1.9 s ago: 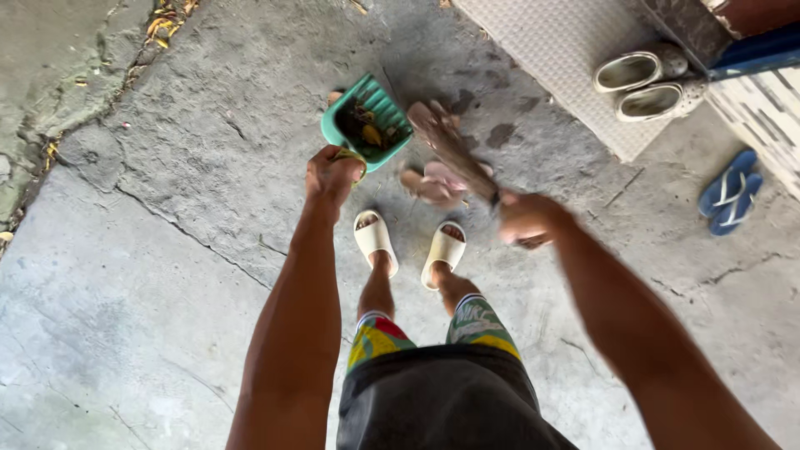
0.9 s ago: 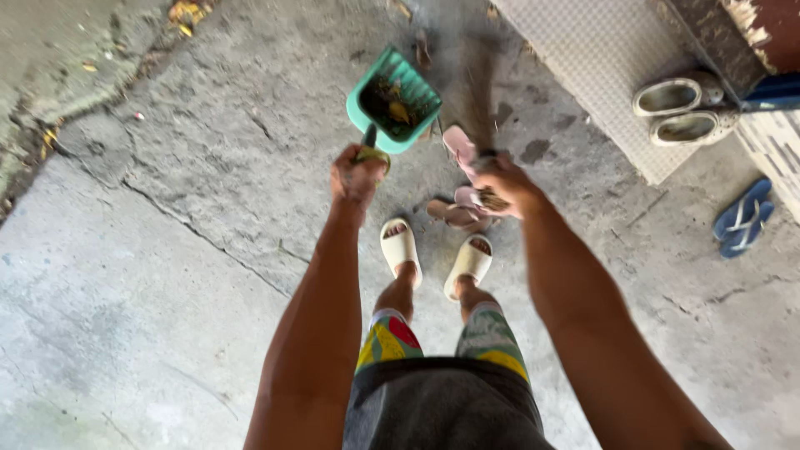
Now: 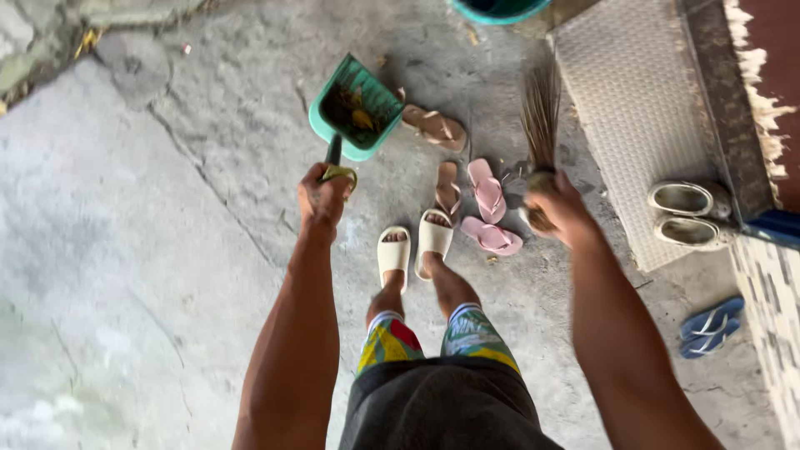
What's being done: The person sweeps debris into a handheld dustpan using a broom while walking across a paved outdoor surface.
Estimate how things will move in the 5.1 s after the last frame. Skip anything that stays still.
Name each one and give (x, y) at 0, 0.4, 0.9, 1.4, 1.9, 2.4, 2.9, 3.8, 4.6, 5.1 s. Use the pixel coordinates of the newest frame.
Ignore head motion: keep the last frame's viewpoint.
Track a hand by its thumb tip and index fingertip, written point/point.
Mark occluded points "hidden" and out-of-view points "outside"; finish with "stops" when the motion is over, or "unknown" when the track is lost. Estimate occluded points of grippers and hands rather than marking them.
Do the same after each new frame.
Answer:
teal long-handled dustpan: (356, 109) (325, 127) (261, 158) (257, 174) (302, 204) (325, 232) (295, 236) (215, 237) (204, 183) (194, 112)
brown stick broom: (541, 131) (442, 145) (376, 158) (337, 195) (414, 236) (472, 267) (407, 300) (265, 280) (268, 174) (260, 123)
pink flip-flop: (486, 190) (486, 190) (486, 190) (486, 190) (478, 188) (445, 157) stops
pile of dry leaves and twigs: (354, 112) (323, 134) (259, 163) (255, 179) (298, 207) (320, 235) (290, 239) (216, 242) (202, 189) (198, 119)
left hand: (348, 181)/(344, 178) (308, 197)/(307, 190) (241, 215)/(243, 208) (257, 222)/(260, 219) (285, 258)/(285, 252) (306, 286)/(309, 272) (282, 289)/(281, 275) (212, 282)/(216, 274) (211, 228)/(213, 218) (215, 164)/(217, 163)
right hand: (524, 201)/(534, 185) (485, 234)/(485, 192) (408, 236)/(418, 196) (349, 294)/(374, 247) (399, 305)/(424, 276) (437, 328)/(462, 306) (401, 383)/(434, 346) (260, 352)/(280, 323) (318, 264)/(334, 219) (311, 199)/(317, 180)

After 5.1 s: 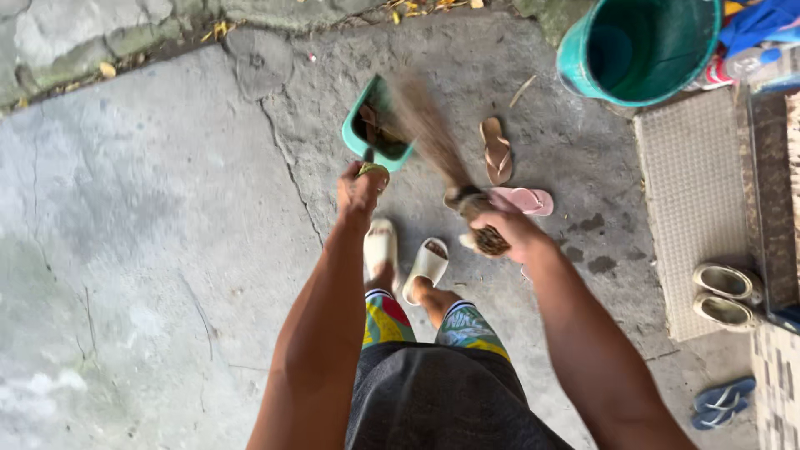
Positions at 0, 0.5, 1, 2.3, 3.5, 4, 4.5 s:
teal long-handled dustpan: (378, 125) (392, 66) (380, 14) (311, 90) (280, 159) (286, 154) (294, 199)
brown stick broom: (438, 148) (459, 116) (477, 30) (370, 80) (317, 36) (326, 90) (328, 154)
pile of dry leaves and twigs: (379, 131) (388, 71) (376, 19) (313, 92) (281, 166) (288, 155) (298, 200)
left hand: (382, 174)/(379, 173) (393, 122)/(390, 125) (386, 78)/(383, 82) (343, 132)/(340, 134) (322, 174)/(319, 177) (332, 174)/(330, 176) (330, 203)/(329, 205)
right hand: (475, 224)/(469, 206) (452, 180)/(464, 164) (472, 93)/(474, 103) (445, 120)/(434, 86) (408, 28)/outside (408, 32)/(385, 29) (419, 124)/(378, 105)

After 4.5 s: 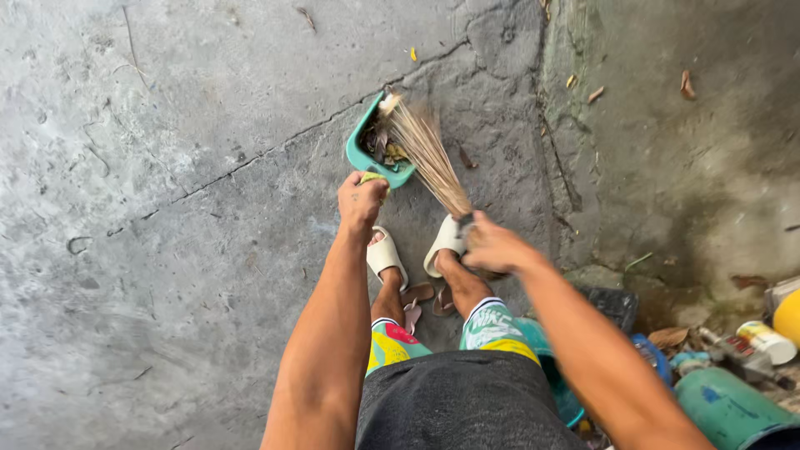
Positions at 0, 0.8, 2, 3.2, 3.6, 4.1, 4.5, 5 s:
teal long-handled dustpan: (381, 140) (333, 171) (342, 234) (254, 219) (238, 205) (236, 204) (247, 230) (280, 215)
brown stick broom: (431, 165) (396, 193) (479, 235) (375, 178) (310, 210) (301, 168) (271, 261) (325, 265)
pile of dry leaves and twigs: (381, 145) (332, 177) (338, 242) (255, 226) (237, 212) (238, 209) (243, 241) (280, 223)
left hand: (383, 182)/(381, 180) (343, 217)/(342, 213) (340, 275)/(337, 268) (248, 260)/(247, 257) (253, 235)/(253, 233) (252, 233)/(251, 232) (273, 270)/(271, 265) (303, 257)/(299, 252)
right hand: (470, 264)/(483, 211) (462, 297)/(468, 242) (462, 290)/(467, 292) (423, 257)/(432, 207) (373, 278)/(379, 236) (345, 243)/(349, 207) (339, 323)/(337, 285) (383, 345)/(379, 306)

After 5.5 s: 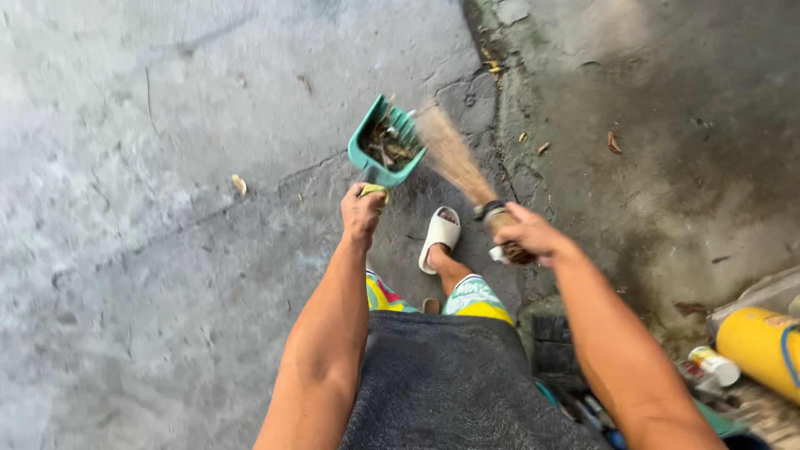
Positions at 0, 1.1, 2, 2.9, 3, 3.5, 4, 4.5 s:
teal long-handled dustpan: (386, 141) (291, 128) (233, 134) (171, 235) (170, 246) (176, 265) (136, 240) (74, 134)
brown stick broom: (460, 169) (342, 159) (286, 72) (211, 131) (212, 129) (207, 209) (123, 199) (72, 59)
pile of dry leaves and twigs: (386, 145) (283, 137) (236, 141) (176, 240) (175, 251) (180, 270) (142, 245) (80, 141)
left hand: (383, 196)/(381, 192) (306, 165)/(305, 167) (254, 151)/(256, 155) (216, 249)/(216, 249) (212, 256)/(212, 256) (194, 278)/(196, 276) (162, 273)/(163, 273) (109, 175)/(109, 174)
right hand: (499, 238)/(501, 206) (382, 217)/(386, 180) (356, 58)/(340, 47) (275, 126)/(265, 112) (269, 134)/(261, 119) (263, 210)/(255, 186) (185, 195)/(184, 184) (131, 54)/(127, 45)

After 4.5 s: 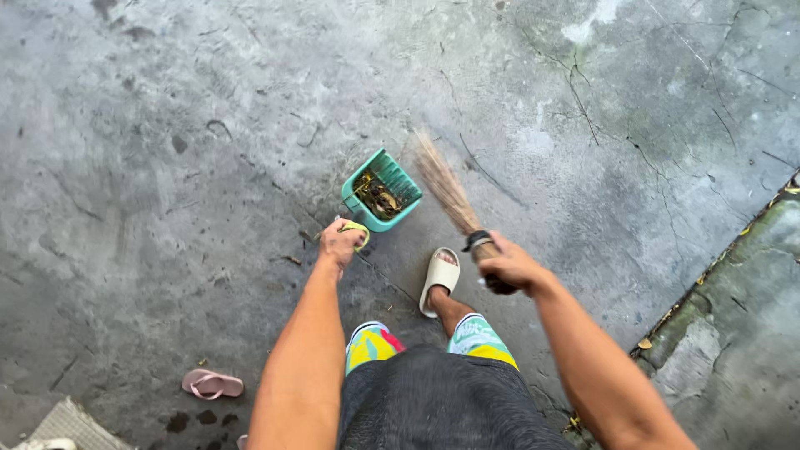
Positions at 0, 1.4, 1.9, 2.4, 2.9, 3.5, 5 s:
teal long-handled dustpan: (381, 190) (338, 147) (345, 178) (307, 235) (260, 316) (258, 333) outside
brown stick broom: (450, 198) (401, 188) (404, 167) (367, 185) (343, 250) (299, 256) outside
pile of dry leaves and twigs: (378, 196) (337, 153) (343, 184) (309, 242) (261, 323) (260, 340) outside
left hand: (359, 233)/(359, 228) (352, 172)/(349, 173) (360, 208)/(358, 208) (321, 283)/(319, 280) (280, 340)/(279, 340) (261, 358)/(262, 353) outside
right hand: (479, 263)/(479, 232) (429, 263)/(442, 230) (433, 226)/(434, 203) (433, 207)/(421, 183) (386, 312)/(384, 269) (345, 299)/(346, 269) outside

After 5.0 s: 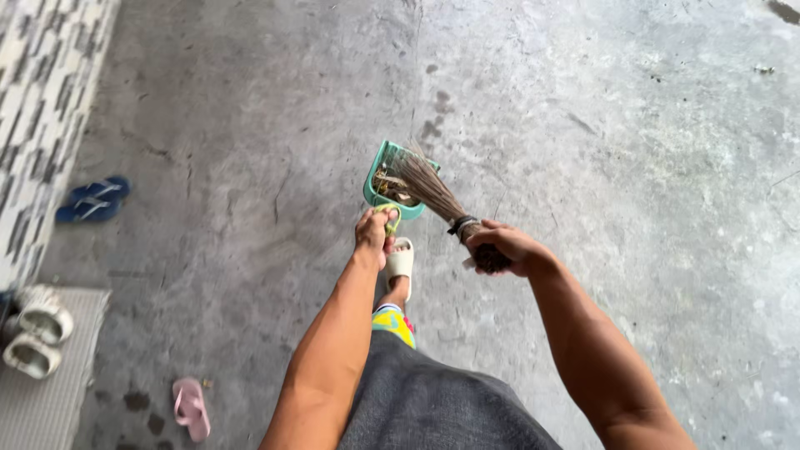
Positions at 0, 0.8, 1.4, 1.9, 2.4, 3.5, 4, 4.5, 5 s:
teal long-handled dustpan: (398, 180) outside outside outside outside outside outside outside outside
brown stick broom: (435, 196) outside outside outside outside outside outside outside outside
pile of dry leaves and twigs: (392, 188) outside outside outside outside outside stops
left hand: (390, 211)/(390, 212) outside outside outside outside outside outside outside outside
right hand: (472, 240)/(472, 234) outside outside outside outside outside outside outside outside

